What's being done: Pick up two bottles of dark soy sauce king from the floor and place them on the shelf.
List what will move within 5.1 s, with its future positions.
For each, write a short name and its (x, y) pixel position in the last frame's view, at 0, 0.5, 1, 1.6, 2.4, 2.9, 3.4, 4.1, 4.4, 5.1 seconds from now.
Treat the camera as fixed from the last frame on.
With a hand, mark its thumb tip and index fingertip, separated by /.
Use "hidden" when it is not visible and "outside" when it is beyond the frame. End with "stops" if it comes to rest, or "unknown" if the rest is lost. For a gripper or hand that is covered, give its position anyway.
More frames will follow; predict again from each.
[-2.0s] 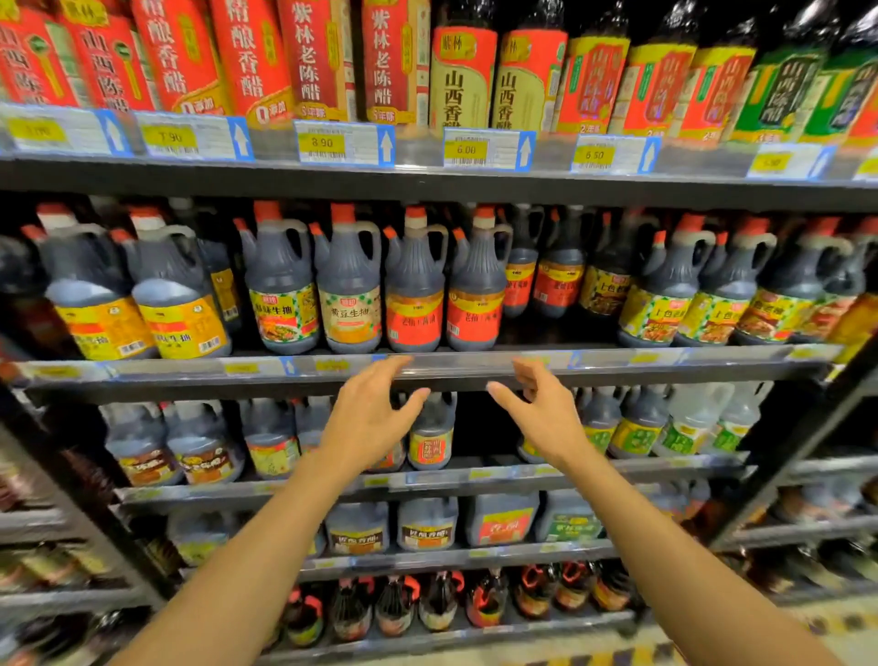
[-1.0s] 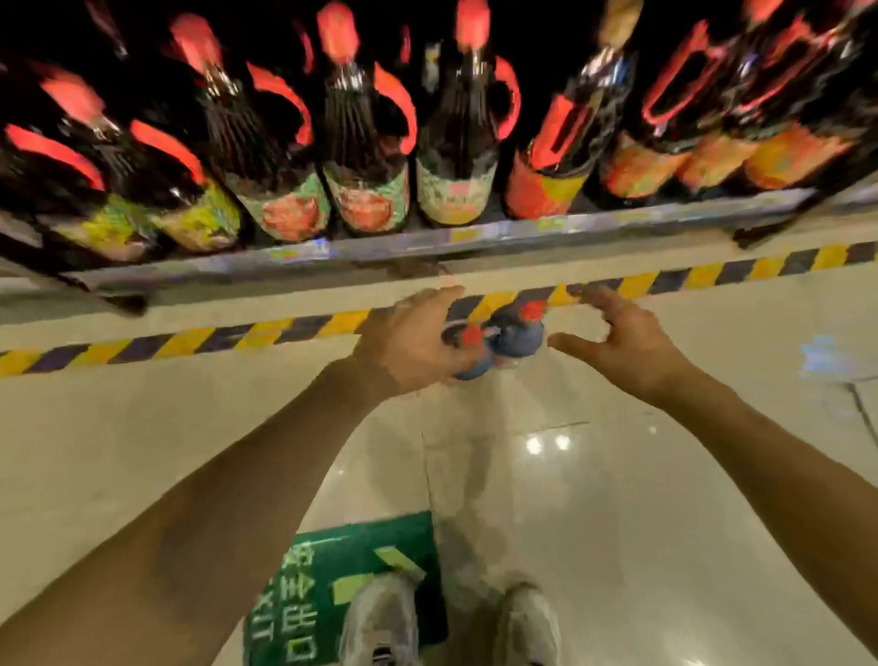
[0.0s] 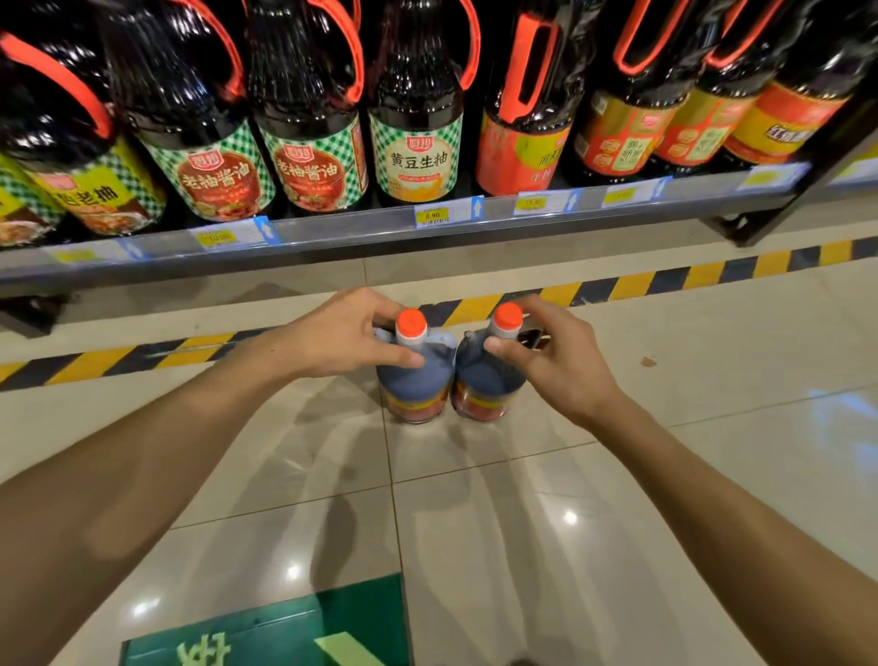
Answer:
dark soy sauce bottle with red label and orange cap: (416, 375) (406, 382) (407, 361) (407, 329) hidden hidden hidden hidden hidden hidden
dark soy sauce bottle with red label and brownish handle: (490, 371) (483, 388) (484, 375) (478, 344) hidden hidden hidden hidden hidden hidden
left hand: (428, 359)/(427, 343) (410, 431)/(394, 352) (413, 401)/(408, 340) (415, 353)/(408, 315) unknown
right hand: (489, 338)/(498, 325) (484, 430)/(500, 362) (479, 416)/(487, 351) (475, 368)/(478, 329) unknown

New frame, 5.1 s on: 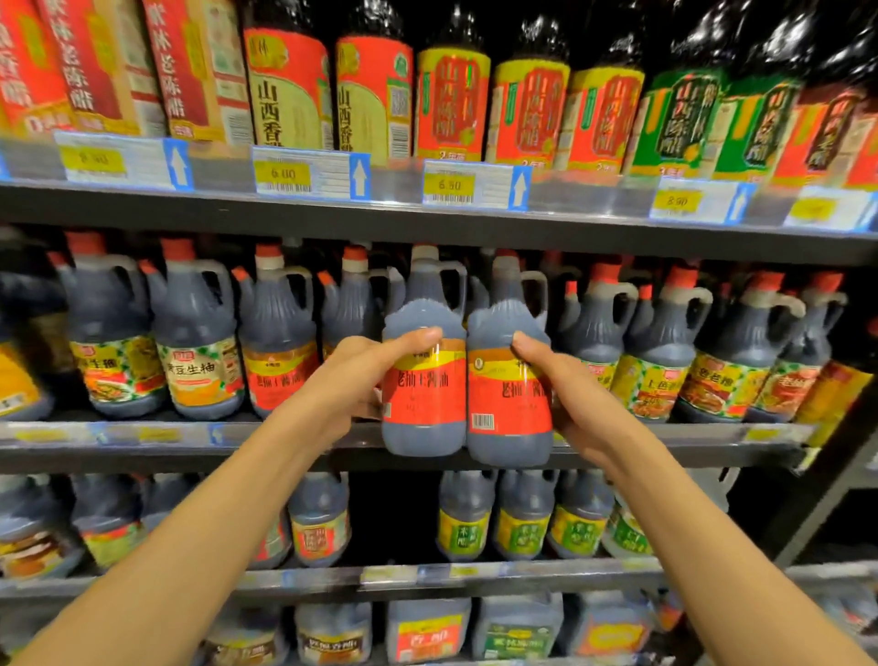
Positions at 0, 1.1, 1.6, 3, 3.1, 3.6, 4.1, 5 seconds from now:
dark soy sauce bottle with red label and orange cap: (424, 360) (440, 336) (437, 350) (435, 348) stops
dark soy sauce bottle with red label and brownish handle: (509, 368) (513, 341) (509, 353) (507, 350) (507, 350) (504, 347) stops
left hand: (443, 332)/(436, 363) (453, 344)/(440, 325) (457, 363)/(437, 369) (454, 341)/(412, 351) (453, 341)/(411, 352) (451, 337)/(417, 345) (442, 357)/(420, 363) (445, 362)/(404, 366)
right hand: (510, 337)/(487, 356) (512, 342)/(509, 324) (510, 364)/(513, 345) (485, 370)/(530, 357) (485, 373)/(533, 357) (485, 364)/(529, 358) (486, 365)/(526, 352) (486, 367)/(524, 352)

